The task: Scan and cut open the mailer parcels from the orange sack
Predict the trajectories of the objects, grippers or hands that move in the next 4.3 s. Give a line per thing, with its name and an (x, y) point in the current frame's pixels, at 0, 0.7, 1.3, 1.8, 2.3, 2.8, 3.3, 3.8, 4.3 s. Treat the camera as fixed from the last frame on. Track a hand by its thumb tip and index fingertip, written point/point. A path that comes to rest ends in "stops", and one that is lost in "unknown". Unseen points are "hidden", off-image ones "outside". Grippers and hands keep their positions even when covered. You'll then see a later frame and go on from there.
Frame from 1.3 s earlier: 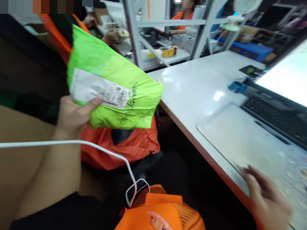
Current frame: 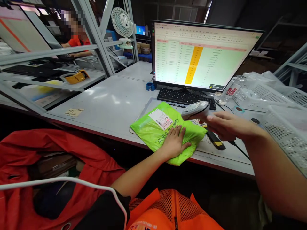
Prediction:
lime green mailer bag: (167, 131) (167, 131) (167, 131) (167, 131) (167, 131) (167, 131) (167, 131) (167, 131) (170, 119)
gray barcode scanner: (198, 111) (225, 120) (226, 122) stops
left hand: (191, 144)/(185, 128) (157, 161)/(162, 133) (157, 148)/(157, 128) (157, 148)/(157, 128) (158, 148)/(157, 128) (157, 146)/(157, 128) (154, 142)/(156, 129) (154, 142)/(157, 129) (146, 132)/(148, 129)
right hand: (207, 117)/(211, 127) (222, 123)/(228, 122) (211, 111)/(211, 107) (201, 106)/(201, 99) (200, 106)/(201, 101) (247, 130)/(249, 125) (243, 135)/(243, 130) (246, 135)/(247, 130) (246, 135)/(247, 130)

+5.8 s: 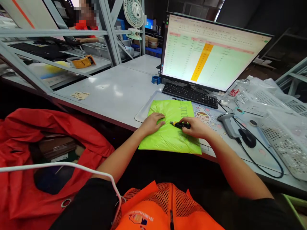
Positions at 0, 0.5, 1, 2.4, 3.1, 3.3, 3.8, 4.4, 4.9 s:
black and yellow utility knife: (181, 125) (175, 123) (222, 125) (221, 136) (221, 136) (221, 136) (219, 126) (222, 119) (219, 132)
left hand: (164, 122)/(165, 118) (163, 118)/(164, 119) (165, 119)/(164, 119) (177, 122)/(175, 112) (176, 119)/(176, 117) (177, 119)/(176, 115) (181, 149)/(184, 138) (182, 151)/(184, 138) (177, 121)/(176, 114)
right hand: (184, 128)/(179, 124) (176, 126)/(173, 123) (221, 128)/(221, 123) (175, 127)/(176, 124) (173, 126)/(176, 123) (179, 126)/(179, 124) (219, 128)/(216, 122) (221, 120)/(218, 118) (187, 124)/(184, 123)

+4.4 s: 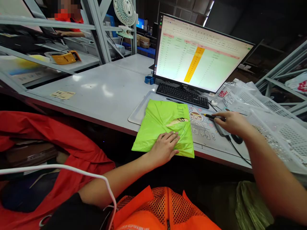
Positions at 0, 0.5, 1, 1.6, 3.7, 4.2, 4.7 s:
lime green mailer bag: (165, 128) (166, 129) (166, 128) (170, 118) (163, 151) (206, 170) (293, 209)
black and yellow utility knife: (215, 118) (212, 130) stops
white and pale yellow pouch: (176, 121) hidden hidden hidden (139, 100) (144, 120) (157, 120)
left hand: (179, 151)/(180, 138) (172, 121)/(171, 114) (173, 117)/(173, 116) (174, 100)/(172, 101) (134, 100)/(128, 102) (159, 118)/(155, 106) (177, 121)/(177, 116)
right hand: (213, 119)/(211, 117) (182, 124)/(179, 123) (176, 130)/(174, 129) (169, 121)/(171, 121) (188, 137)/(186, 129) unknown

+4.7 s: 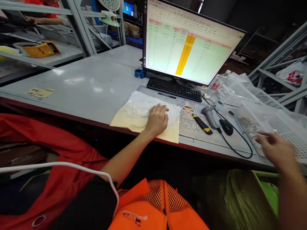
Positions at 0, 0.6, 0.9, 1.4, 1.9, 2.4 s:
gray barcode scanner: (211, 116) (210, 109) (191, 113) (206, 107) (211, 112) (211, 112)
left hand: (167, 117)/(167, 111) (196, 143)/(188, 125) (194, 147)/(190, 131) stops

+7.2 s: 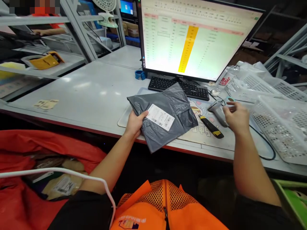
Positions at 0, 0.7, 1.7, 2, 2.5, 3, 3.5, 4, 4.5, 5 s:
gray barcode scanner: (217, 113) (208, 107) (217, 112) (220, 113) stops
black and yellow utility knife: (211, 127) (211, 127) (211, 127) (210, 125) (209, 122) (208, 120) (156, 107) (205, 122) (211, 127) (211, 127)
dark gray mailer bag: (163, 116) (161, 117) (155, 124) (153, 119) (131, 101) (154, 108) (150, 103) (159, 124) (165, 124) (164, 127)
left hand: (149, 111)/(144, 107) (185, 150)/(181, 132) (145, 139)/(149, 125) (142, 131)/(145, 117) (118, 116)/(123, 118) (128, 110)/(130, 106) (125, 113)/(128, 110) (151, 128)/(147, 114) (164, 127)/(164, 126) (158, 165)/(155, 171)
right hand: (220, 108)/(223, 105) (210, 116)/(212, 116) (204, 100)/(206, 94) (190, 99)/(196, 93) (188, 100)/(193, 91) (211, 123)/(211, 118) (164, 110)/(157, 103) (207, 123)/(206, 118) (155, 114)/(152, 108) (152, 117)/(151, 108)

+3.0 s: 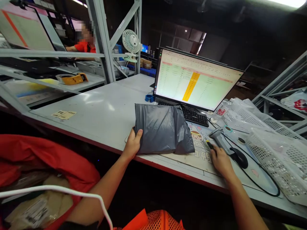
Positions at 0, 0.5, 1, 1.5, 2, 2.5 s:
black and yellow utility knife: (211, 146) (170, 131) (208, 149) (214, 154) stops
dark gray mailer bag: (162, 130) (161, 126) (165, 146) (169, 146) (170, 149) (173, 144)
flat glossy cream packet: hidden hidden hidden hidden (158, 155) (157, 162)
left hand: (141, 129)/(142, 125) (140, 132)/(141, 129) (157, 149)/(155, 135) (170, 149)/(169, 149) (163, 191)/(159, 198) (159, 183)/(164, 169)
right hand: (214, 151)/(213, 145) (174, 133)/(167, 126) (209, 150)/(208, 144) (161, 135)/(158, 129) (158, 137)/(157, 129) (160, 139)/(160, 132)

